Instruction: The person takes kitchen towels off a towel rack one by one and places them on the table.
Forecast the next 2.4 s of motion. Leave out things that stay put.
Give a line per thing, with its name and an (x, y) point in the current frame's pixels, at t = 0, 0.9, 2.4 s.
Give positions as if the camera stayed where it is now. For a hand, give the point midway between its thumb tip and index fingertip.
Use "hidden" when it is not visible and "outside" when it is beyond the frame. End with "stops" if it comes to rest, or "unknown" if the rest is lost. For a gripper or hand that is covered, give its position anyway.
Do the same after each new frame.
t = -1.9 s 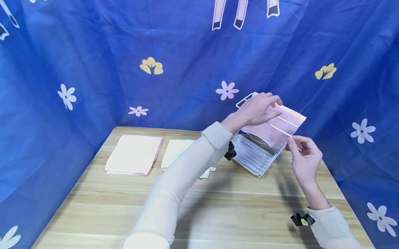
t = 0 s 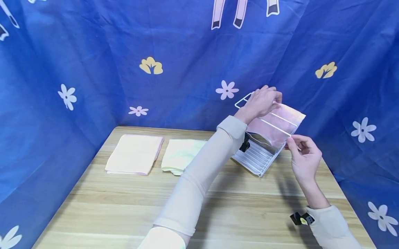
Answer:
pink kitchen towel: (274, 122) (278, 115) (276, 95)
left hand: (271, 105) (272, 97) (262, 74)

